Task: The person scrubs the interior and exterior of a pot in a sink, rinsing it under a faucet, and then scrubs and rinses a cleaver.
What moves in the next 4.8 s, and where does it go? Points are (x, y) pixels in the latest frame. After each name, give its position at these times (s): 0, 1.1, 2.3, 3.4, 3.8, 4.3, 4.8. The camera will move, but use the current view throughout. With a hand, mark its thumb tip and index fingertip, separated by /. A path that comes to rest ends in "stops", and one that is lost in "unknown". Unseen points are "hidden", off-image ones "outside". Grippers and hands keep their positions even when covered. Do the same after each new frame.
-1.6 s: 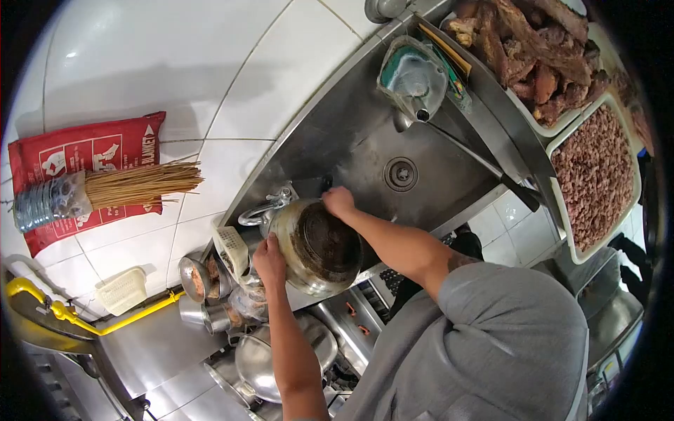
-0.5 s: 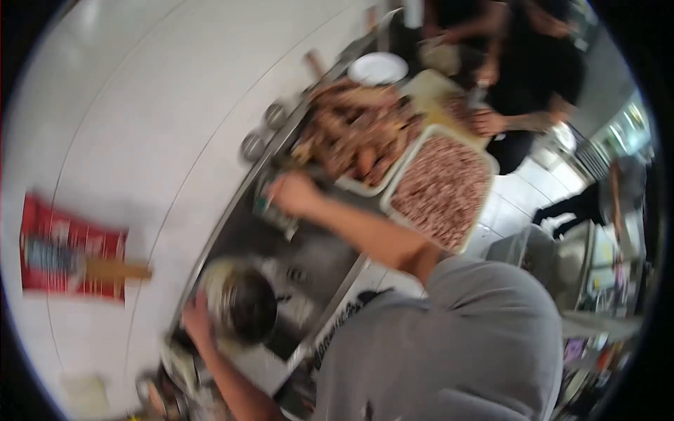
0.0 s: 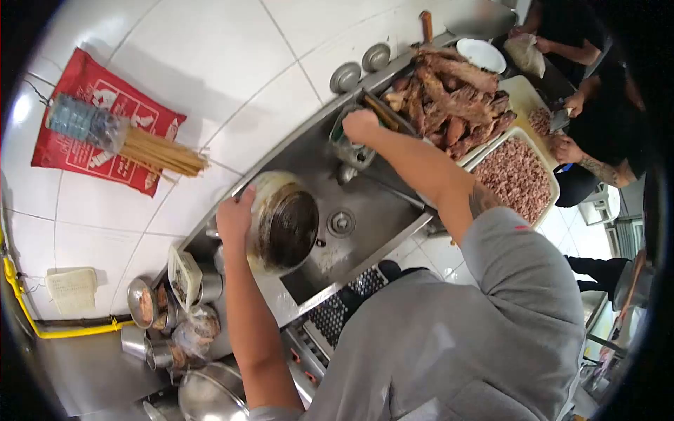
metal pot with burnt bottom: (282, 223) (322, 221) (331, 231) (331, 228) (331, 233) (319, 233) (314, 229)
left hand: (252, 187)/(242, 210) (302, 179)/(293, 190) (309, 200)/(304, 209) (296, 224)/(302, 223) (292, 234)/(301, 234) (278, 236)/(287, 234) (277, 231)/(285, 231)
right hand: (356, 132)/(357, 131) (308, 164)/(320, 172) (317, 174)/(332, 177) (331, 181)/(337, 184) (329, 187)/(335, 189) (298, 196)/(314, 189) (291, 196)/(306, 192)

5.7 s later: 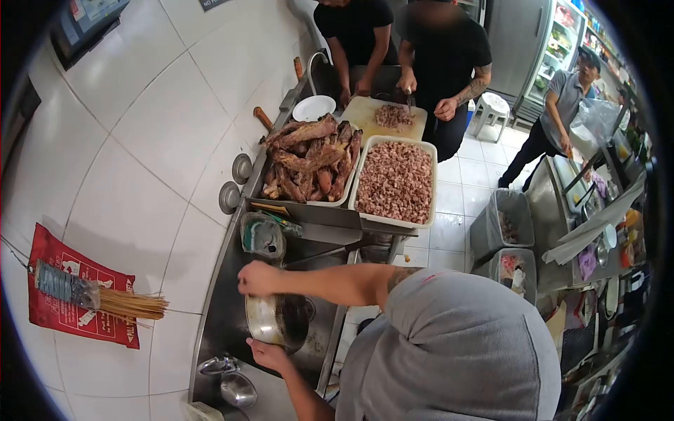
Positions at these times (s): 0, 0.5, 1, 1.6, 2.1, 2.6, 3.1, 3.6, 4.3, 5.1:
metal pot with burnt bottom: (277, 319) (274, 315) (281, 297) (293, 323) (291, 316) (289, 320) (296, 311) (297, 307) (294, 304) (287, 313)
left hand: (246, 337)/(255, 335) (248, 332)/(258, 335) (258, 337)/(260, 333) (260, 346)/(256, 348) (247, 330)/(243, 330) (246, 334)/(245, 334) (249, 322)/(252, 323) (253, 315)/(253, 317) (252, 321)/(259, 325) (246, 329)/(250, 330)
right hand: (244, 294)/(251, 291) (248, 292)/(254, 286) (262, 321)/(264, 315) (270, 300)/(274, 295) (261, 311)/(266, 306) (274, 284)/(280, 284) (265, 297)/(270, 294) (269, 303)/(273, 298) (264, 301)/(267, 299) (264, 290)/(269, 289)

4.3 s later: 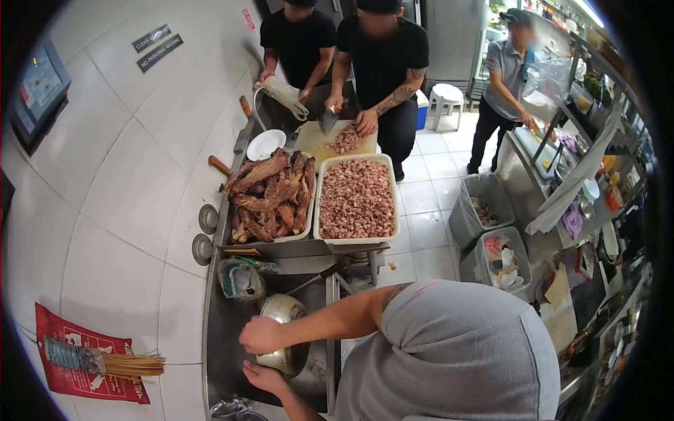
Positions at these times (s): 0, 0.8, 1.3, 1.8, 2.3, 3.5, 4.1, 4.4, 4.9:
metal pot with burnt bottom: (282, 339) (278, 348) (278, 356) (272, 348) (272, 348) (265, 334) (271, 340) (275, 344) (279, 354)
left hand: (246, 362)/(254, 364) (243, 369)/(248, 370) (243, 383)/(249, 381) (240, 371)/(250, 373) (241, 370)/(252, 373) (240, 366)/(251, 368) (244, 360)/(254, 362) (245, 366)/(254, 369) (241, 367)/(250, 366)
right hand: (251, 342)/(254, 339) (249, 331)/(254, 329) (248, 325)/(253, 323) (240, 342)/(246, 338) (240, 350)/(244, 345) (245, 355)/(247, 353) (245, 348)/(249, 341) (249, 352)/(252, 346) (254, 341)/(259, 336)

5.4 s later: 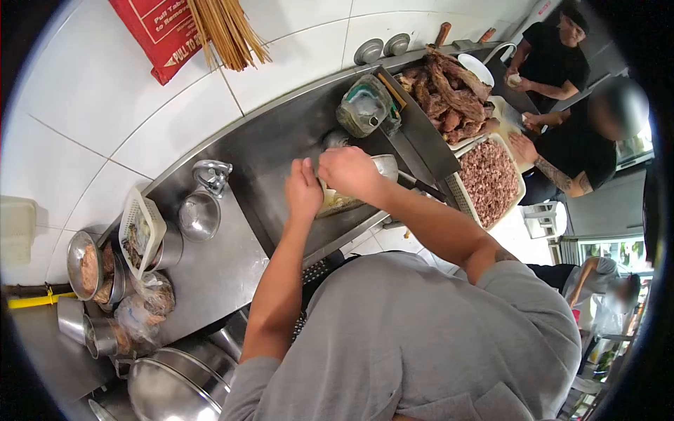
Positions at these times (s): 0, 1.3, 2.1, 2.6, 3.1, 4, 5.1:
metal pot with burnt bottom: (353, 187) (322, 188) (325, 166) (330, 148) (327, 160) (326, 168) (327, 175)
left hand: (310, 160)/(310, 169) (298, 171)/(288, 191) (297, 129)/(293, 147) (298, 139)/(299, 153) (296, 152)/(298, 169) (294, 152)/(294, 173) (287, 148)/(285, 168)
right hand: (328, 169)/(335, 170) (332, 116)/(338, 122) (321, 102)/(323, 110) (310, 125)/(313, 124) (318, 105)/(324, 109) (325, 125)/(331, 131) (305, 152)/(311, 155)

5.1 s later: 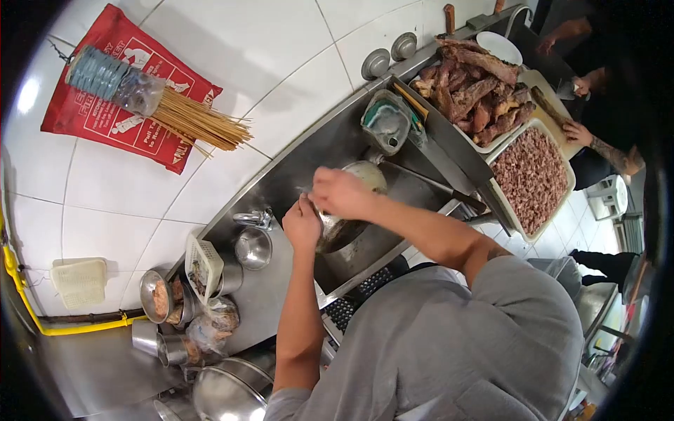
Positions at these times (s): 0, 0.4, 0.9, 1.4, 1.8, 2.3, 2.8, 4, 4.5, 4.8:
metal pot with burnt bottom: (348, 210) (342, 217) (328, 219) (332, 240) (340, 245) (339, 246) (336, 251) (327, 250) (334, 252) (334, 249)
yellow-green sponge: hidden hidden (369, 166) (382, 109) hidden hidden hidden hidden hidden hidden
left hand: (304, 194)/(309, 209) (301, 200)/(309, 216) (280, 220)/(291, 233) (288, 257)/(294, 254) (293, 268)/(300, 264) (291, 267)/(303, 267) (294, 266)/(300, 263) (287, 265)/(297, 264) (296, 266)/(305, 267) (294, 263)/(303, 264)
right hand: (316, 200)/(324, 200) (326, 179)/(330, 180) (361, 166)/(366, 175) (388, 118)/(391, 111) (386, 130)/(385, 126) (399, 109)/(403, 93) (406, 196)/(402, 190) (408, 219)/(406, 211) stops

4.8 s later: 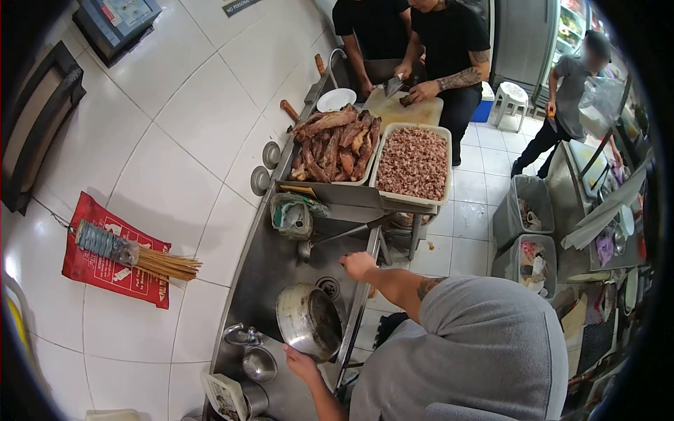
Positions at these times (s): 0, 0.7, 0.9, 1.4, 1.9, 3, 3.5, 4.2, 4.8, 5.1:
metal pot with burnt bottom: (309, 321) (309, 321) (309, 320) (309, 321) (309, 321) (287, 279) (295, 287) (303, 303) (304, 314) (303, 315)
dark scouring pad: hidden hidden hidden hidden hidden (281, 234) (274, 252) (282, 267) (289, 279) hidden
left hand: (284, 346)/(296, 346) (285, 346)/(296, 346) (285, 345)/(296, 347) (284, 347)/(297, 348) (285, 346)/(297, 347) (254, 283)/(262, 297) (264, 297)/(277, 306) (276, 322)/(293, 330) (280, 340)/(297, 345) (278, 333)/(294, 338)
right hand: (348, 266)/(345, 264) (347, 265)/(345, 264) (349, 265)/(343, 261) (347, 266)/(345, 263) (347, 265)/(345, 263) (263, 216)/(271, 231) (271, 257)/(275, 258) (274, 273)/(282, 271) (281, 279)/(290, 280) (280, 326)/(283, 323)

